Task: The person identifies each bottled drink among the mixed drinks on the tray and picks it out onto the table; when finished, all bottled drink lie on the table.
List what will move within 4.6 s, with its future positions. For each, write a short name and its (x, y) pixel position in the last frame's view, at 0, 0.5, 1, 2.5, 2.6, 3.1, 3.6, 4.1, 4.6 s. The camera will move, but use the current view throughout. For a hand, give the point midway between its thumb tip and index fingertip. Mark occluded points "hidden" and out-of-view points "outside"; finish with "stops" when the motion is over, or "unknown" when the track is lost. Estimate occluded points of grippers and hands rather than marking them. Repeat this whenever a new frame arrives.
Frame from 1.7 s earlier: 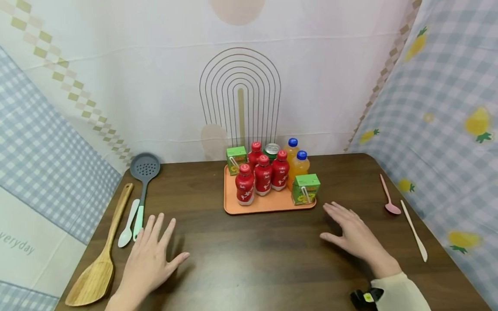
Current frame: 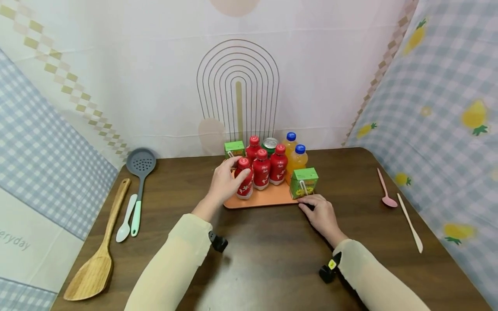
red drink bottle: (244, 179) (244, 179) (244, 180) (244, 183) (244, 183) (238, 185) (202, 198) (185, 200) (179, 199)
left hand: (248, 164) (250, 164) (249, 167) (248, 168) (248, 168) (238, 168) (200, 181) (182, 183) (176, 181)

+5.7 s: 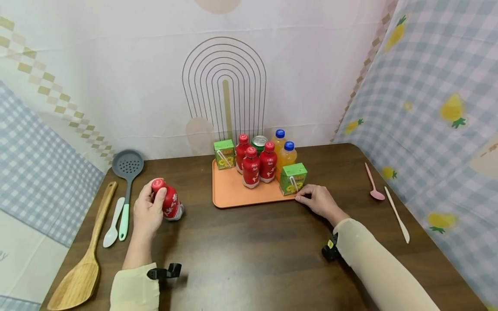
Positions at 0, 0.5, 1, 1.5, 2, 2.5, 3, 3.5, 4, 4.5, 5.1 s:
left hand: (165, 183) (165, 185) (164, 185) (164, 184) (161, 178) (220, 172) (251, 152) (255, 150) (255, 152) (254, 153) (251, 160)

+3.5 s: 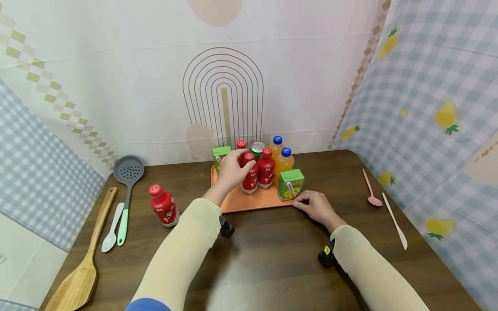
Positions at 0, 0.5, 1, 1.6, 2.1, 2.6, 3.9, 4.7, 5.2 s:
red drink bottle: (249, 175) (250, 174) (249, 176) (246, 181) (242, 186) (241, 188) (202, 195) (194, 201) (190, 202)
left hand: (253, 155) (253, 157) (252, 159) (249, 164) (246, 170) (244, 171) (201, 178) (193, 183) (189, 184)

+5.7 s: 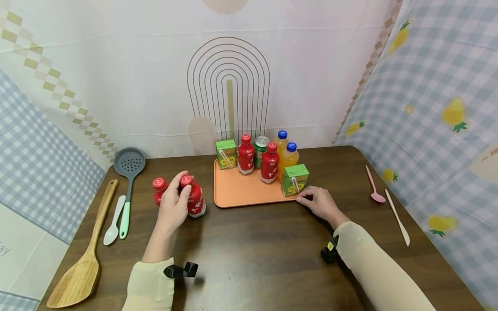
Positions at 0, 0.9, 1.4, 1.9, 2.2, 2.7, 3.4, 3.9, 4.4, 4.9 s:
left hand: (191, 179) (190, 178) (189, 178) (174, 171) (165, 170) (211, 174) (271, 160) (276, 148) stops

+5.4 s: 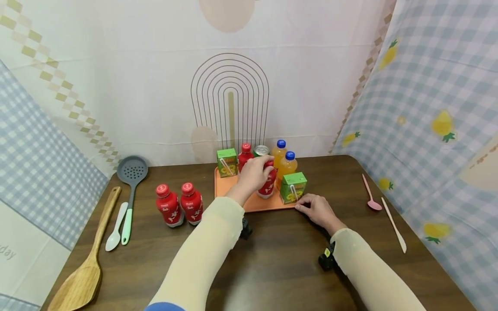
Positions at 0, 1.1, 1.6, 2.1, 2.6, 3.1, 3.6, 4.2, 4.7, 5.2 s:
red drink bottle: (268, 179) (261, 189) (236, 214) (191, 223) (171, 222) (165, 224) (160, 227) stops
left hand: (275, 162) (267, 175) (237, 198) (195, 205) (172, 205) (166, 206) (162, 209) stops

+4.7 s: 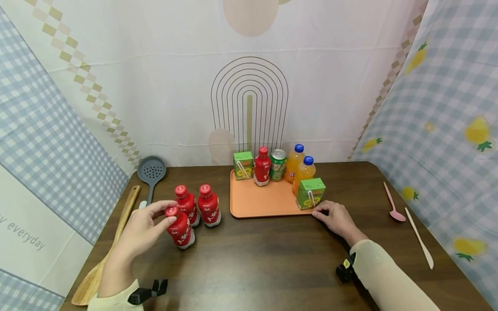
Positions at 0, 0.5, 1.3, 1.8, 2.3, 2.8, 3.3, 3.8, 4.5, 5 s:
red drink bottle: (262, 167) (262, 167) (262, 167) (262, 167) (262, 167) (262, 167) (265, 167) (265, 168) (266, 172) (267, 177)
left hand: (179, 210) (179, 210) (178, 204) (222, 205) (267, 183) (265, 157) (270, 149) (270, 151) (271, 154) (271, 159)

